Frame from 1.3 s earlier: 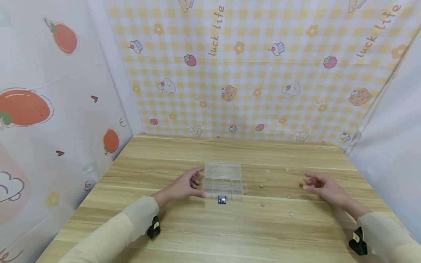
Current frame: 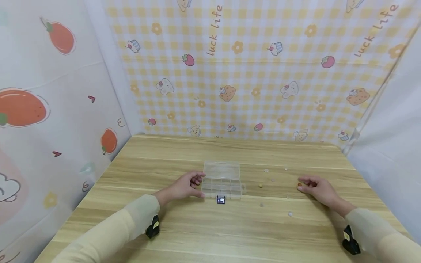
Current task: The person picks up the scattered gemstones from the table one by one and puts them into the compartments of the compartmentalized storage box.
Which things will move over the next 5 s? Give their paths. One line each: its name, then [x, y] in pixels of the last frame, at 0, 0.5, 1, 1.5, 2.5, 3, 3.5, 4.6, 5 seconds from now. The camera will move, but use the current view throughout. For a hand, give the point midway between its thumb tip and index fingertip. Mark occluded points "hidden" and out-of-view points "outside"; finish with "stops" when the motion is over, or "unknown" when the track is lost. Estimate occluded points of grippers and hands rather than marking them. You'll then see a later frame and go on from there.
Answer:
orange-red gemstone: [299, 185] [299, 184] [299, 185] [299, 185] [296, 177] [281, 173] [262, 171] [230, 170] [223, 169]
right hand: [298, 184] [297, 186] [297, 187] [297, 187] [295, 177] [280, 174] [260, 172] [227, 171] [219, 171]

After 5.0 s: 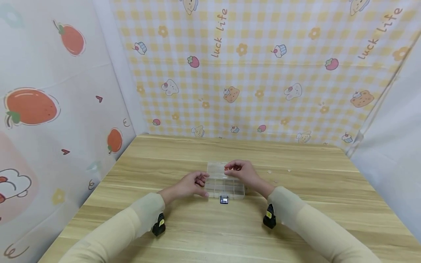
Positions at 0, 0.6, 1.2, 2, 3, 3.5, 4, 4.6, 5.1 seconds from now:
orange-red gemstone: [226, 169] [214, 174] [211, 178] [211, 180] [213, 182] stops
right hand: [223, 171] [210, 176] [206, 180] [206, 181] [213, 174] [227, 171] [244, 171] [268, 174] [285, 182]

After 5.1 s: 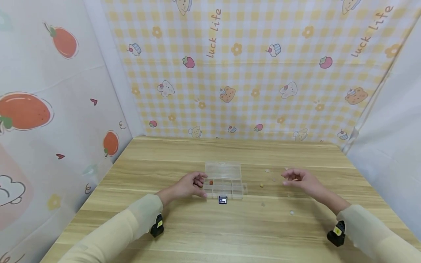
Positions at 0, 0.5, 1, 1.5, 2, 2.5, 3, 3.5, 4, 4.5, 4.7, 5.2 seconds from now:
clear gemstone: [289, 195] [289, 195] [289, 195] [289, 195] [289, 195] [288, 195] [287, 195] [284, 190] [270, 181] [254, 178] [248, 177] [235, 177]
right hand: [282, 180] [290, 190] [289, 194] [287, 196] [287, 197] [287, 196] [287, 196] [283, 190] [270, 182] [253, 178] [246, 178] [234, 177]

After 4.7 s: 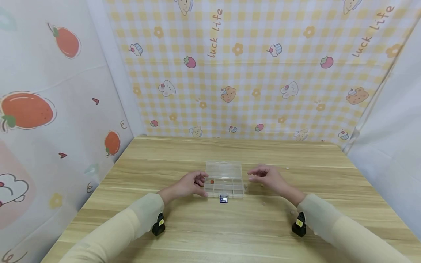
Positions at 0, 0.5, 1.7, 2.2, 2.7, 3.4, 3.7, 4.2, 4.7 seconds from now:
clear gemstone: [249, 177] [236, 176] [220, 179] [218, 180] [218, 180] hidden hidden hidden hidden
right hand: [247, 177] [234, 176] [217, 179] [215, 181] [216, 181] [216, 182] [216, 181] [223, 178] [238, 175]

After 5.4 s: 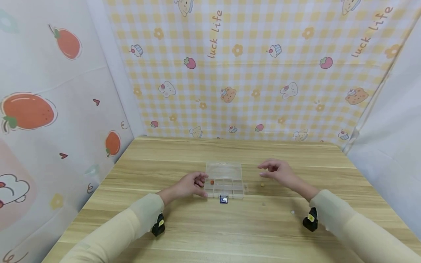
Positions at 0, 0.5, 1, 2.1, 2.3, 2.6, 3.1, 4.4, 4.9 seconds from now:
right hand: [259, 171] [277, 168] [281, 166] stops

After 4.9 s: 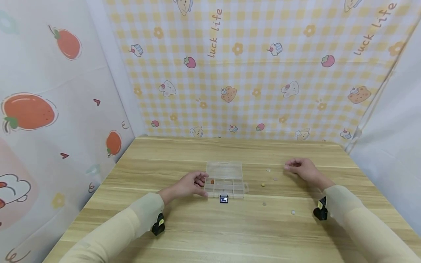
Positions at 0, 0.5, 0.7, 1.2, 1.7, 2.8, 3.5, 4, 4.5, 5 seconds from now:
small white gemstone: [285, 167] [279, 166] [275, 166] [264, 167] [250, 170] [232, 175] [228, 179] stops
right hand: [284, 167] [278, 167] [274, 167] [261, 168] [248, 172] [229, 177] [226, 180] stops

